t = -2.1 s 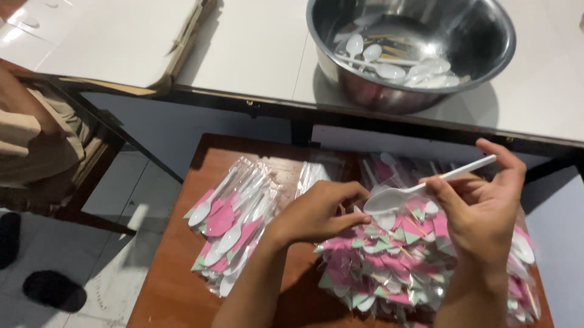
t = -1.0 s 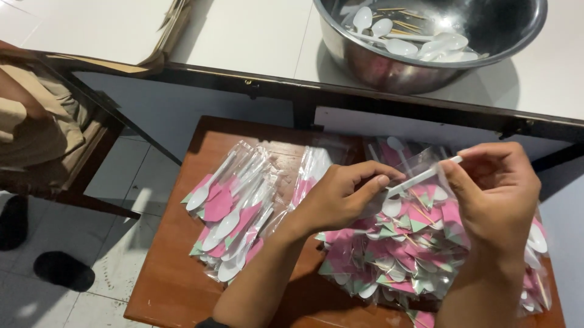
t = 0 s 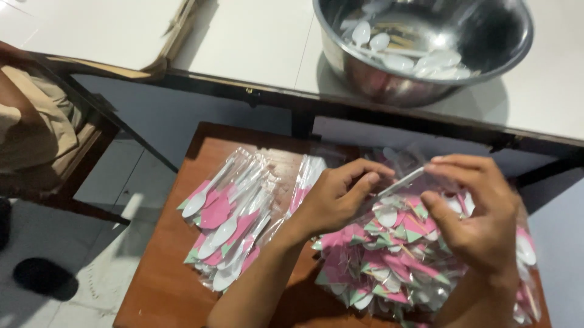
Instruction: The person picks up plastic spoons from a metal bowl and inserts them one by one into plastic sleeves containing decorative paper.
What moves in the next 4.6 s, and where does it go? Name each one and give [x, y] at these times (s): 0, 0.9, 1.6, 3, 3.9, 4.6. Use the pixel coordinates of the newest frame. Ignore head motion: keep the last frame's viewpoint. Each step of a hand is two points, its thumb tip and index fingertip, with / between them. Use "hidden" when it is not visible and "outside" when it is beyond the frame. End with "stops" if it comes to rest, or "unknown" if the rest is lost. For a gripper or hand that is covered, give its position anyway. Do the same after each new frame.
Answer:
white plastic spoon: [382, 193] [383, 199] [384, 173] [227, 192] [218, 189] [207, 189]
clear sleeve with pink paper: [381, 191] [379, 198] [386, 165] [233, 185] [223, 189] [214, 192]
clear sleeve with pink paper: hidden hidden hidden [315, 209] [315, 209] [323, 199]
left hand: [376, 176]/[392, 175] [377, 201]/[391, 176] [353, 164]/[380, 151] [208, 199]/[215, 185] [220, 198]/[212, 184] [315, 215]/[308, 203]
right hand: [425, 191]/[432, 172] [415, 190]/[436, 177] [368, 191]/[389, 160] [384, 223]/[384, 188] [399, 219]/[399, 183] [401, 219]/[402, 181]

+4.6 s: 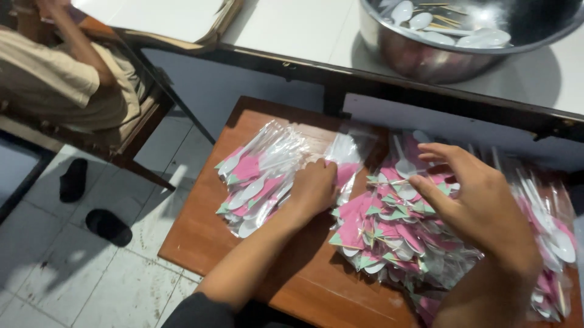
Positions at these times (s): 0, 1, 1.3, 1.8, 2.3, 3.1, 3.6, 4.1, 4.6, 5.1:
clear sleeve with pink paper: [343, 166] [426, 160] [418, 164] [369, 209] [338, 157] [337, 152] [338, 135] [327, 116] stops
white plastic spoon: hidden hidden hidden hidden hidden hidden [461, 3] [471, 63] [428, 135] [427, 110]
left hand: [337, 187]/[331, 176] [383, 187]/[387, 183] [374, 187]/[375, 187] [378, 214]/[399, 208] [364, 151]/[364, 158] [362, 149]/[360, 155] [360, 139]/[357, 145] [349, 121]/[351, 126] [354, 130]/[358, 126] [353, 128]/[358, 123]
right hand: [414, 184]/[420, 150] [420, 155]/[464, 110] [425, 155]/[462, 115] [394, 206]/[395, 178] [452, 1]/outside [431, 46]/[429, 36] [444, 17]/outside [469, 87]/[478, 70] [442, 147]/[438, 134] [447, 107]/[461, 84]

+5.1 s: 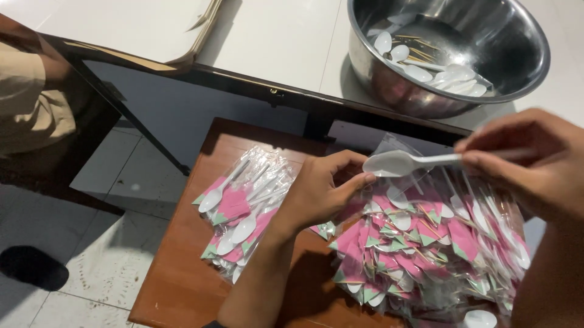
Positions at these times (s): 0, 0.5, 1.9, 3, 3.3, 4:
clear sleeve with pink paper: [369, 184] [370, 184] [364, 186] [411, 190] [412, 169] [262, 160]
white plastic spoon: [443, 159] [412, 142] [362, 184] [408, 193] [410, 176] [265, 157]
left hand: [373, 177]/[374, 169] [372, 173]/[374, 167] [357, 155]/[371, 157] [394, 201]/[398, 191] [396, 186]/[397, 183] [266, 163]/[269, 155]
right hand: [463, 159]/[476, 138] [421, 128]/[458, 90] [393, 150]/[390, 146] [437, 185]/[470, 160] [411, 194]/[439, 154] [446, 193]/[458, 175]

